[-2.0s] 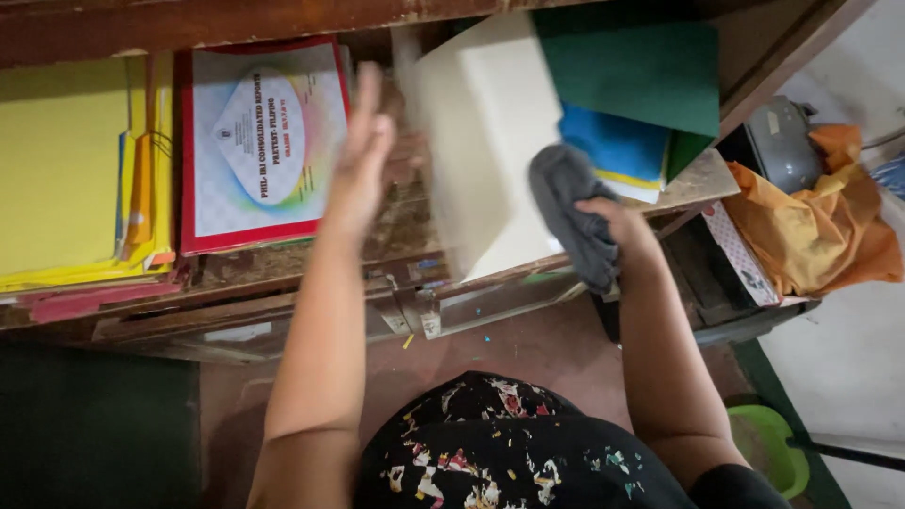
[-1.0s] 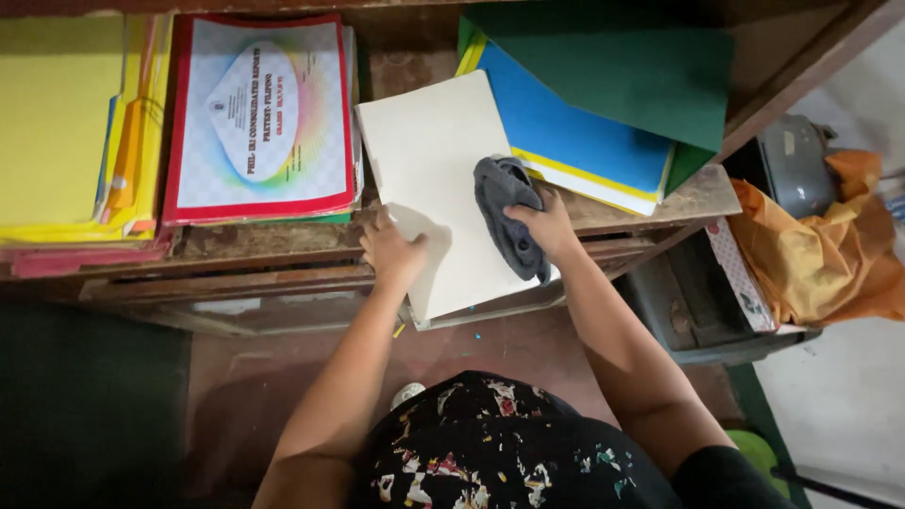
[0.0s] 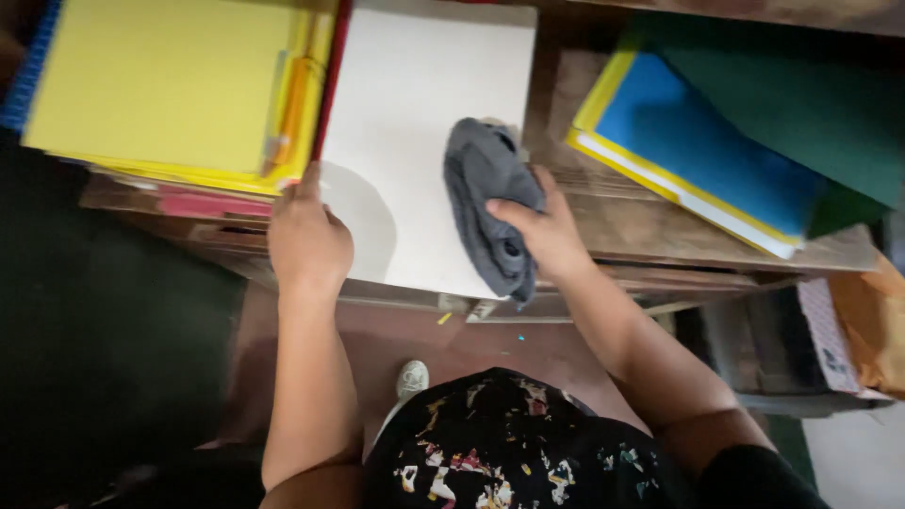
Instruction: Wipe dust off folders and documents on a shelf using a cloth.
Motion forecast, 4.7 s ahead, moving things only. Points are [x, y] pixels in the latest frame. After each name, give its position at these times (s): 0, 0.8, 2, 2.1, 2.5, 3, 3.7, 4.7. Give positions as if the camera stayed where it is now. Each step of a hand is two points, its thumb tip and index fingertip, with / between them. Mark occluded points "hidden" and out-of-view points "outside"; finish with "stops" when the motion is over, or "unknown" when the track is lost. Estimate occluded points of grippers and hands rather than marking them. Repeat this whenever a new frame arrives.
gray cloth: [489, 206] [265, 93] [499, 199] [551, 212] [653, 235] [640, 249] [644, 268] [750, 311]
cream folder: [421, 147] [242, 92] [207, 113] stops
blue folder with printed cover: [707, 148] [707, 148] [707, 148] [707, 148] [707, 148] [708, 192] [677, 185] [640, 191]
left hand: [321, 214]/[316, 168] [104, 100]/[97, 53] [321, 148]/[281, 78] [395, 177]/[383, 108] [609, 209]/[612, 179] [616, 180]/[596, 157] [579, 167]/[545, 167] [605, 252]/[602, 217]
right hand: [484, 206]/[506, 172] [255, 83]/[272, 60] [506, 215]/[523, 175] [558, 219]/[595, 190] [660, 268]/[682, 223] [642, 280]/[656, 246] [646, 290]/[657, 260] [761, 312]/[769, 298]

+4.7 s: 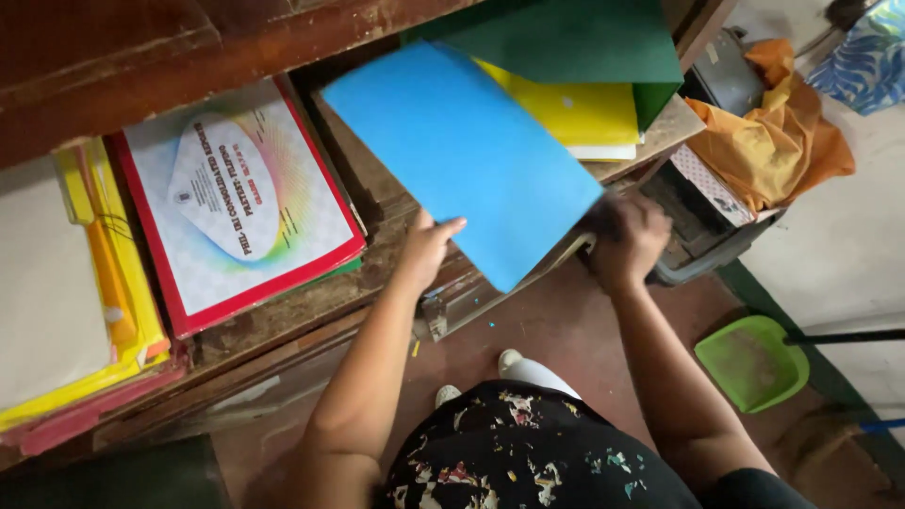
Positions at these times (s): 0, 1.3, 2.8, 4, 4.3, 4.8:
gray cloth: [604, 221] [492, 113] [407, 190] [468, 303] [542, 271] [583, 232]
blue folder with printed cover: [460, 163] [485, 187] [475, 179] [467, 194] [460, 190] [472, 201]
left hand: [459, 234]/[443, 201] [452, 234]/[417, 205] [435, 233]/[424, 220] [408, 228]/[405, 233] [404, 232]/[405, 232] [448, 242]/[437, 219]
right hand: [613, 217]/[611, 203] [506, 150]/[489, 111] [441, 215]/[407, 195] [467, 316]/[455, 328] [562, 277]/[546, 277] [579, 220]/[578, 191]

